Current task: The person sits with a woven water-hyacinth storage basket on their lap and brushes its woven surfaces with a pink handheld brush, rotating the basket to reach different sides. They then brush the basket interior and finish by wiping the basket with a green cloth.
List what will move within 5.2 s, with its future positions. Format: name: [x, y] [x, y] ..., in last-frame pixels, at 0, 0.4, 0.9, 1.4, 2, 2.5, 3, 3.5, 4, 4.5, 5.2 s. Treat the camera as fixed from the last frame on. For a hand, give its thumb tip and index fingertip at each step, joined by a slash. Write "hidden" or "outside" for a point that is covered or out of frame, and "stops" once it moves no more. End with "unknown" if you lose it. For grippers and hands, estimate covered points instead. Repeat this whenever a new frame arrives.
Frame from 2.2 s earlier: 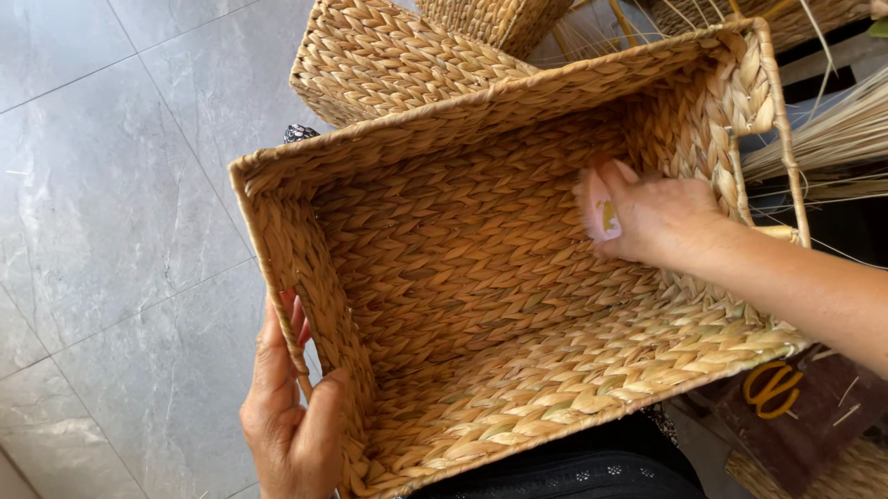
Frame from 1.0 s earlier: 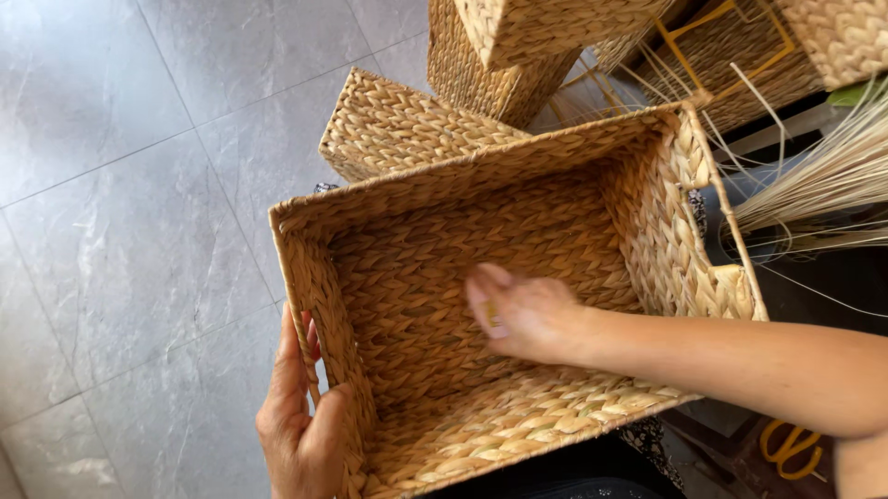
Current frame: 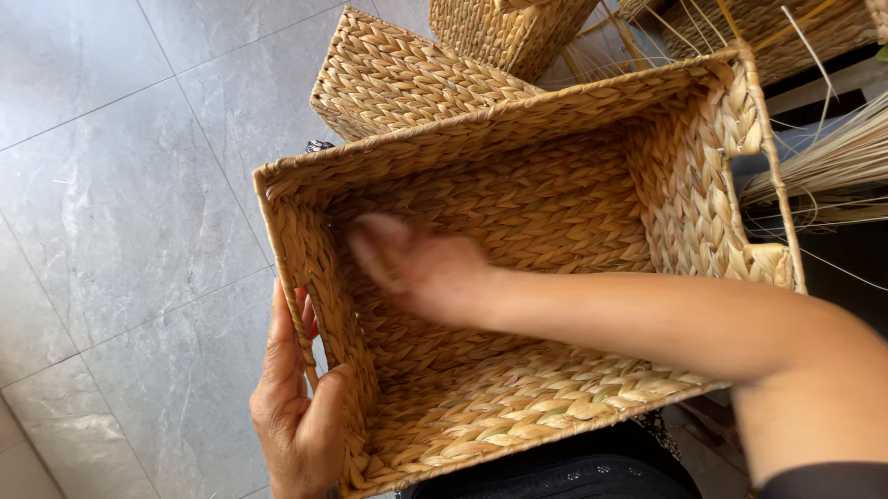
rectangular woven water-hyacinth basket: [516, 266] [514, 271] [523, 270] [525, 267] [534, 259] [547, 255] [521, 247] [421, 141] [518, 126] [466, 132] [489, 123]
pink handheld brush: [377, 255] [512, 196] [420, 274] [534, 233] [410, 318] [602, 219] [579, 182] [552, 190] [506, 222] [466, 231] [464, 237]
left hand: [338, 371]/[278, 287] [344, 380]/[283, 294] [339, 366]/[278, 280] [341, 361]/[284, 277] [339, 346]/[287, 255] [360, 339]/[312, 264] [322, 377]/[312, 303] [238, 306]/[322, 204] [359, 67]/[468, 9] [296, 35]/outside [352, 186]/[224, 96]
right hand: [404, 287]/[362, 231] [510, 210]/[512, 178] [445, 302]/[409, 255] [548, 254]/[537, 211] [434, 349]/[380, 277] [605, 265]/[600, 179] [587, 230]/[572, 120] [561, 224]/[569, 146] [513, 249]/[516, 188] [464, 256]/[461, 208] [468, 260]/[460, 210]

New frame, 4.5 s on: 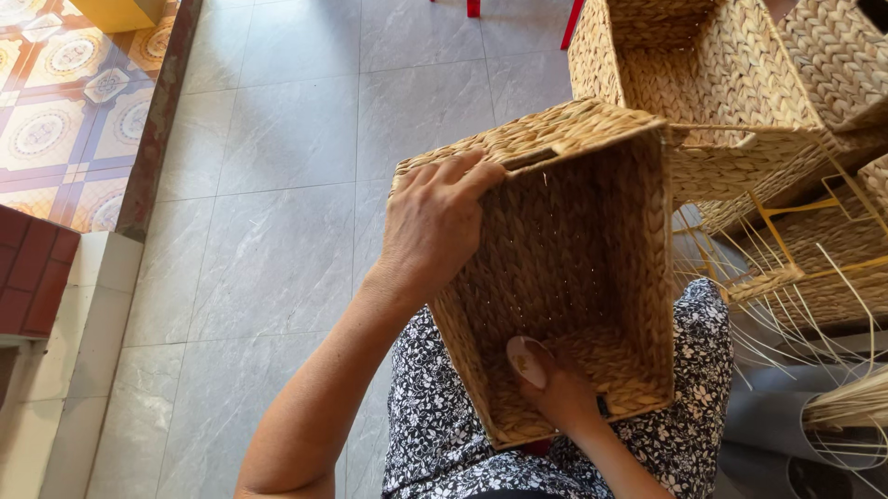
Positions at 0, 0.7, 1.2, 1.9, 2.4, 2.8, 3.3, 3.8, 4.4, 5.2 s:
rectangular woven water-hyacinth basket: [548, 270] [565, 269] [540, 260] [543, 263] [554, 263] [558, 263] [545, 257] [547, 256] [550, 255] [559, 254]
pink handheld brush: [527, 362] [524, 364] [547, 350] [565, 339] [495, 366] [587, 340] [570, 339] [496, 365] [579, 343] [568, 349]
left hand: [468, 192]/[497, 170] [462, 281]/[421, 210] [438, 283]/[398, 206] [444, 278]/[406, 208] [450, 274]/[419, 201] [455, 267]/[422, 193] [442, 266]/[413, 195] [443, 264]/[416, 191] [463, 280]/[435, 228] [470, 318]/[452, 261]
right hand: [519, 383]/[528, 341] [521, 385]/[527, 341] [541, 375]/[549, 332] [550, 346]/[576, 344] [491, 387]/[498, 347] [573, 354]/[591, 326] [561, 352]/[583, 332] [489, 387]/[495, 347] [566, 358]/[579, 327] [554, 361]/[559, 335]

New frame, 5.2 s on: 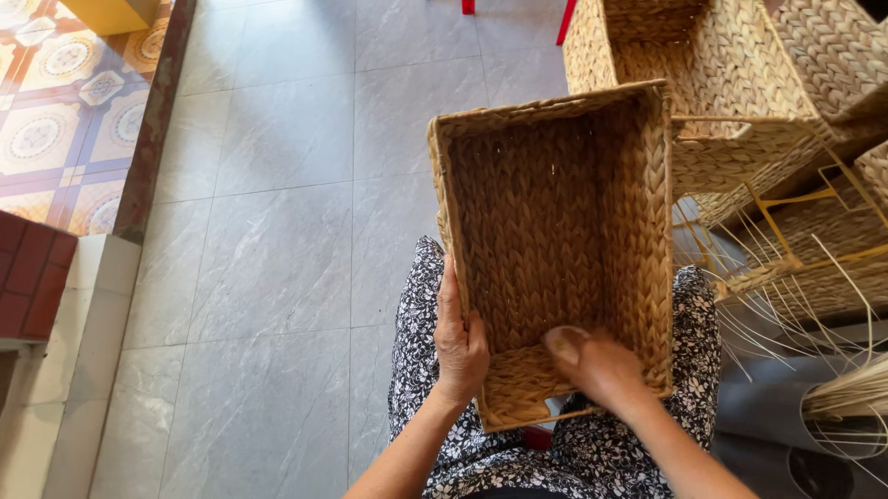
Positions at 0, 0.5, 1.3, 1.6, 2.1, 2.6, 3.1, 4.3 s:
rectangular woven water-hyacinth basket: [555, 249] [552, 249] [540, 241] [532, 246] [521, 296] [538, 281] [531, 313] [554, 311]
pink handheld brush: [566, 345] [593, 334] [580, 334] [566, 341] [496, 404] [491, 388] [530, 363] [464, 404]
left hand: [467, 315]/[448, 257] [467, 318]/[446, 262] [483, 383]/[460, 326] [466, 390]/[449, 330] [407, 416]/[440, 373] [418, 368]/[470, 362] [386, 308]/[385, 241] [415, 347]/[356, 290]
right hand: [553, 357]/[557, 331] [569, 346]/[582, 327] [568, 346]/[582, 319] [552, 355]/[566, 326] [496, 421]/[497, 378] [494, 414]/[491, 360] [526, 388]/[531, 343] [471, 438]/[474, 382]

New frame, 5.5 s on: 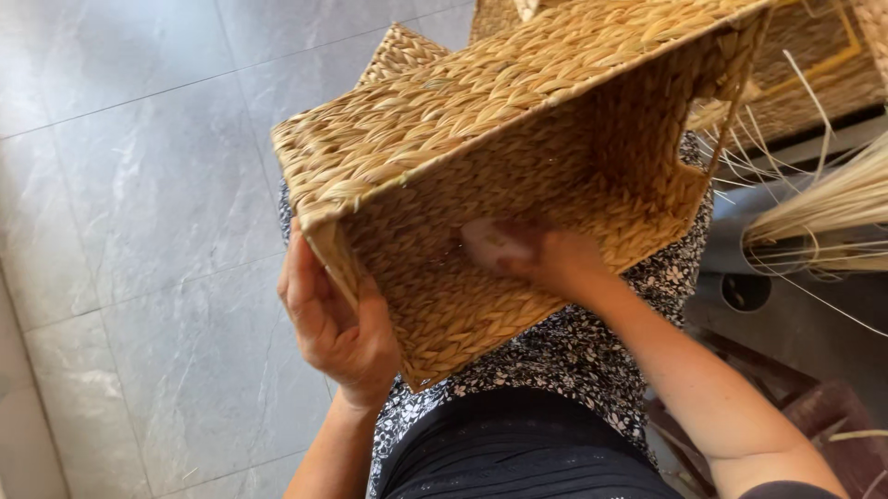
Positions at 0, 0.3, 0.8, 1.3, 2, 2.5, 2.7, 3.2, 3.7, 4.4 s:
rectangular woven water-hyacinth basket: [506, 180] [496, 188] [486, 189] [494, 189] [498, 182] [486, 191] [486, 186] [465, 189] [472, 184] [476, 189]
pink handheld brush: [494, 245] [596, 196] [421, 322] [575, 232] [595, 196] [431, 299] [559, 225] [406, 316] [583, 203] [559, 208]
left hand: [361, 282]/[296, 235] [363, 281]/[299, 248] [352, 280]/[285, 245] [362, 282]/[294, 249] [360, 273]/[295, 237] [351, 278]/[286, 242] [353, 280]/[287, 246] [334, 271]/[258, 232] [347, 256]/[286, 169] [343, 283]/[273, 230]
right hand: [499, 267]/[498, 221] [583, 220]/[603, 185] [431, 359]/[419, 298] [569, 267]/[592, 210] [583, 215]/[609, 176] [441, 339]/[432, 278] [555, 248]/[573, 202] [417, 356]/[407, 294] [572, 224]/[598, 190] [552, 237]/[570, 200]

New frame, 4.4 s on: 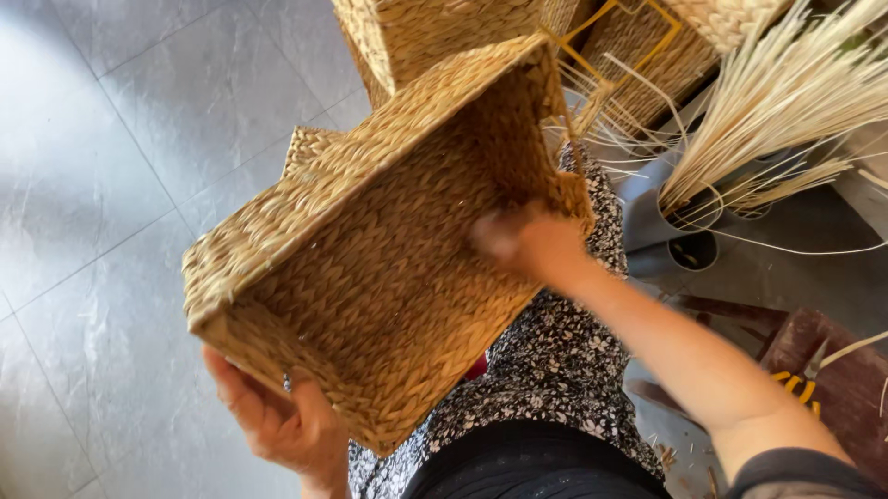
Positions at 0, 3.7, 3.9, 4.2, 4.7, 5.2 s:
rectangular woven water-hyacinth basket: [395, 249] [341, 262] [352, 263] [376, 248] [395, 238] [406, 239]
pink handheld brush: [494, 236] outside hidden hidden hidden hidden
green cloth: hidden hidden hidden [683, 257] [432, 378] [514, 261]
left hand: [298, 378]/[210, 353] [238, 334]/[162, 306] [238, 369]/[158, 343] [275, 373]/[199, 338] [304, 372]/[236, 348] [318, 368]/[255, 338]
right hand: [494, 265]/[499, 226] outside outside [770, 269]/[723, 259] [424, 393]/[401, 359] [501, 259]/[499, 235]

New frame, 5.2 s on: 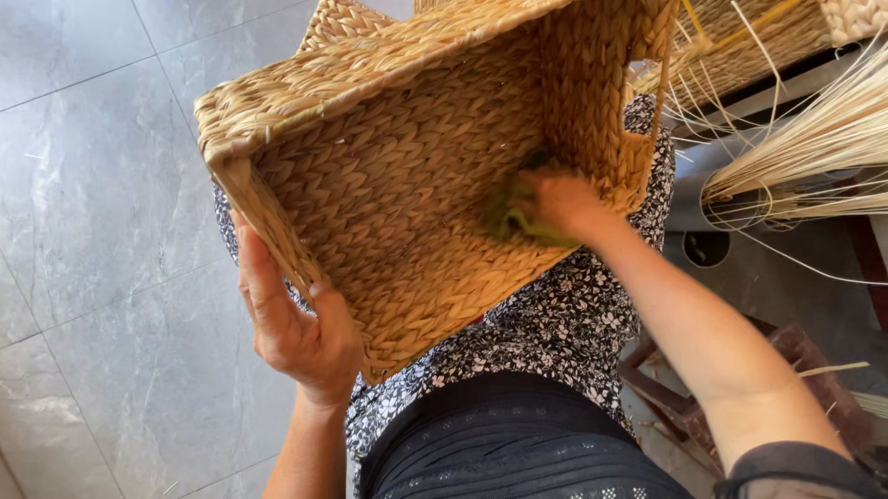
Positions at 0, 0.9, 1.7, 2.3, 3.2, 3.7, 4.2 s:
rectangular woven water-hyacinth basket: [437, 159] [447, 157] [435, 155] [428, 132] [459, 181] [470, 176] [466, 176]
green cloth: [522, 211] [533, 207] [543, 207] [557, 190] [706, 181] [376, 189] [606, 132]
left hand: [306, 281]/[242, 232] [307, 281]/[239, 250] [303, 277]/[235, 225] [401, 304]/[400, 267] [290, 185]/[292, 175] [290, 107]/[316, 129] [285, 105]/[310, 119]
right hand: [513, 207]/[516, 180] [541, 204]/[531, 175] [539, 216]/[523, 185] [553, 182]/[561, 148] [737, 169]/[741, 145] [356, 225]/[320, 207] [573, 152]/[593, 119]

